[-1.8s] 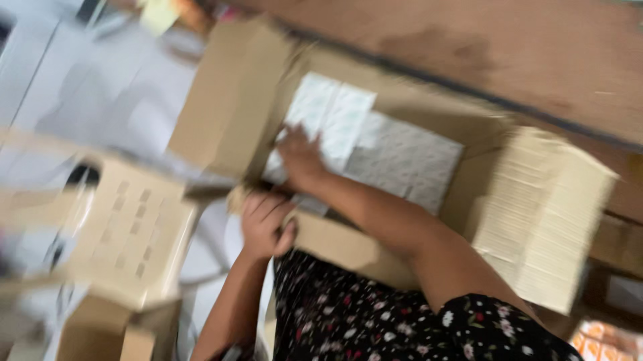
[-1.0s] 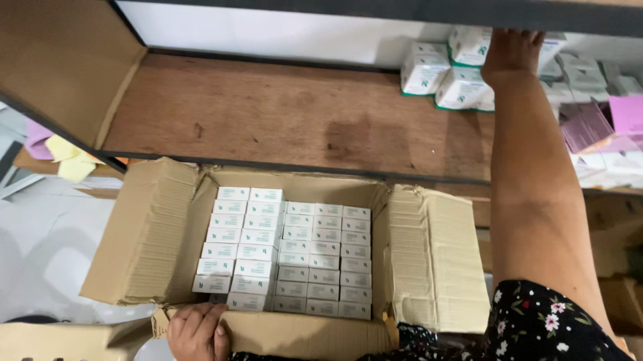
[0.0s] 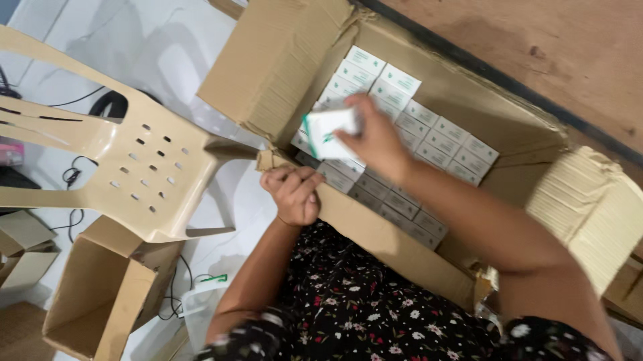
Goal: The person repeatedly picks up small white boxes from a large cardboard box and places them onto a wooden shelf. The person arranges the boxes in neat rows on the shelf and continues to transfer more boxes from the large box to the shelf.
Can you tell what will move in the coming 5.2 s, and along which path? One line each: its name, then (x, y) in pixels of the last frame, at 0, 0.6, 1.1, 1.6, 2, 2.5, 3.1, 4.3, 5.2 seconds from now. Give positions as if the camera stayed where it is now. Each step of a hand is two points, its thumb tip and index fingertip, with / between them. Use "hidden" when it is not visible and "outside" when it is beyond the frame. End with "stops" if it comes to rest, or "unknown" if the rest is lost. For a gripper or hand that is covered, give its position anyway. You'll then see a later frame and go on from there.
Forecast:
small white and green medicine box: (332, 133) (307, 143) (305, 148) (301, 148) (295, 152) (305, 150) (307, 147) (315, 158) hidden
left hand: (315, 192)/(321, 175) (317, 195)/(326, 177) (316, 195)/(323, 177) (319, 195)/(325, 176) (319, 197)/(325, 176) (320, 195)/(325, 175) (321, 194)/(326, 175) (318, 192)/(323, 174) (430, 70)/(435, 61)
right hand: (335, 132)/(346, 102) (321, 161)/(307, 141) (309, 158)/(307, 136) (293, 158)/(298, 140) (296, 158)/(299, 149) (316, 168)/(310, 152) (301, 150)/(300, 137) (385, 180)/(387, 153) outside

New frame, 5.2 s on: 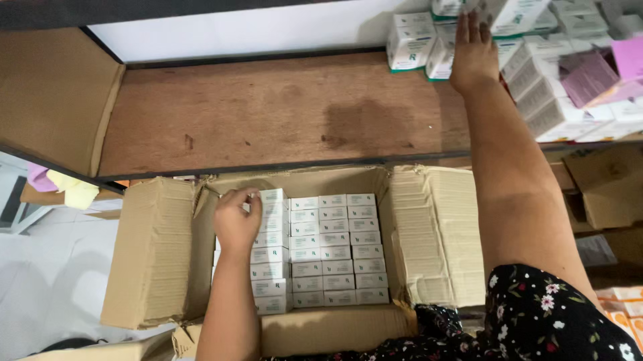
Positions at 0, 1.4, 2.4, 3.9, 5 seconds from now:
pair of small white medicine boxes: (514, 14) (285, 228) (293, 201) (297, 194) (297, 194)
small white and green medicine box: hidden hidden hidden (462, 38) (300, 219)
left hand: (256, 197)/(256, 190) (203, 188)/(202, 185) (229, 190)/(227, 187) (263, 193)/(263, 186) (272, 198)/(270, 192)
right hand: (459, 67)/(466, 16) (303, 244)/(291, 206) (301, 220)/(313, 185) (478, 61)/(487, 30) (323, 166)/(335, 143)

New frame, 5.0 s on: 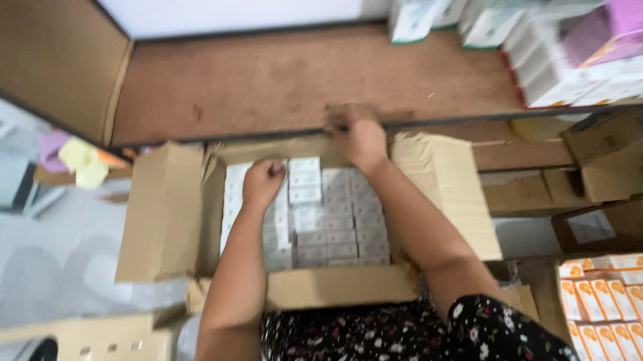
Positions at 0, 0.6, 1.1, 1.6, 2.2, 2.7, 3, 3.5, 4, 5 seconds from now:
small white and green medicine box: (412, 16) outside (438, 13) (359, 81) (319, 221) (314, 216) (315, 205) hidden hidden hidden
small white and green medicine box: (412, 28) (444, 17) (437, 27) (373, 67) (326, 204) (338, 173) (339, 166) (336, 192) (327, 223) (328, 197)
left hand: (284, 171)/(281, 166) (429, 51)/(430, 2) (427, 43)/outside (352, 98)/(335, 50) (315, 231)/(315, 207) (308, 230)/(309, 204) (308, 217)/(311, 188) (328, 220)/(331, 172) (313, 238)/(330, 213) (319, 229)/(329, 210)
right hand: (330, 136)/(340, 114) (371, 131)/(379, 110) (369, 130)/(373, 119) (369, 124)/(387, 108) (322, 220)/(317, 197) (334, 179)/(336, 166) (336, 166)/(342, 160) (333, 197)/(333, 188) (330, 194)/(343, 192) (335, 201)/(337, 189)

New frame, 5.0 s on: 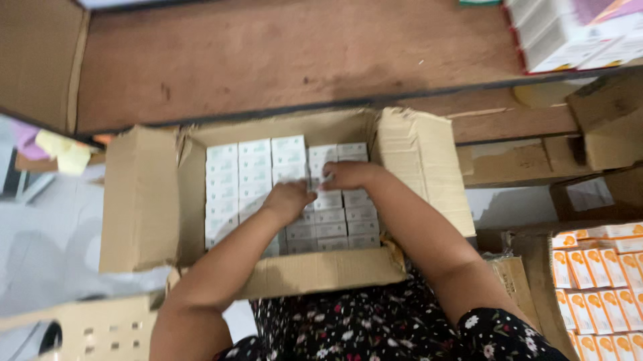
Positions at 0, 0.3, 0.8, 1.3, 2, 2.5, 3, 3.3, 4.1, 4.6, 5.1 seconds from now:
small white and green medicine box: (312, 187) (308, 193) (301, 203) stops
small white and green medicine box: outside outside outside (371, 99) (292, 217) (302, 220) stops
small white and green medicine box: hidden hidden hidden hidden hidden hidden hidden hidden (312, 220) (300, 233) (305, 235)
left hand: (304, 219)/(315, 199) (342, 201)/(340, 178) (315, 157)/(313, 148) (254, 133)/(251, 132) (252, 138)/(249, 135) (281, 144)/(279, 142) (295, 144)/(292, 139) (295, 141)/(292, 138) (255, 135)/(250, 131) (260, 135)/(255, 130) (273, 140)/(270, 136)
right hand: (320, 190)/(324, 176) (382, 66)/(388, 59) outside (387, 107)/(386, 91) (303, 233)/(295, 212) (327, 146)/(341, 136) outside outside (318, 232)/(311, 213) (303, 253)/(295, 218) (380, 81)/(383, 66)

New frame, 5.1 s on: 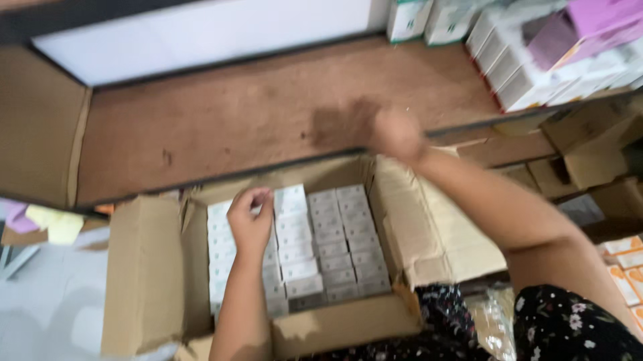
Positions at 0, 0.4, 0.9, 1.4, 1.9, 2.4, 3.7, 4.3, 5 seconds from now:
small white and green medicine box: hidden hidden hidden (316, 150) (292, 285) (293, 283) (291, 293) (303, 297) (303, 297)
left hand: (269, 194)/(266, 190) (271, 190)/(268, 187) (276, 188)/(274, 186) (269, 192)/(266, 190) (269, 195)/(265, 191) (288, 219)/(288, 208) (283, 249)/(285, 243) (300, 250)/(305, 240) (297, 255)/(307, 247)
right hand: (365, 133)/(367, 120) outside outside (356, 151)/(343, 120) (331, 301)/(318, 276) (332, 299)/(316, 276) (317, 291)/(327, 278) (323, 254)/(317, 245) (315, 231)/(305, 224)

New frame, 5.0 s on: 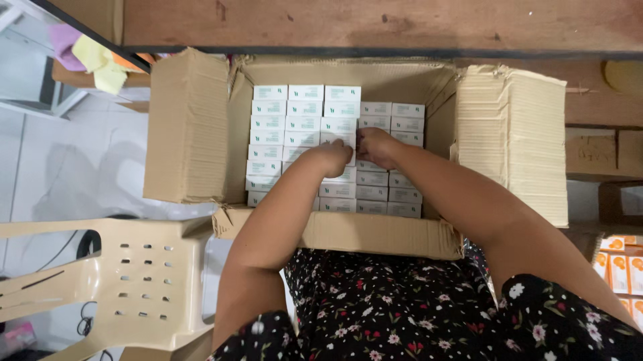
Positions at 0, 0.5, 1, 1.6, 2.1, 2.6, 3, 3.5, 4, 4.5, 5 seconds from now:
small white and green medicine box: hidden hidden hidden hidden hidden hidden (373, 111) (372, 106) (383, 91) (390, 94) (389, 87)
left hand: (335, 163)/(346, 159) (351, 157)/(350, 116) (383, 155)/(382, 121) (414, 122)/(418, 96) (408, 110)/(407, 85) (340, 80)/(341, 66) (342, 91)/(345, 79) (344, 90)/(343, 77) (371, 98)/(370, 83) (380, 107)/(374, 91) (383, 103)/(375, 89)
right hand: (357, 146)/(347, 136) (355, 139)/(356, 113) (414, 53)/(416, 26) outside outside unknown

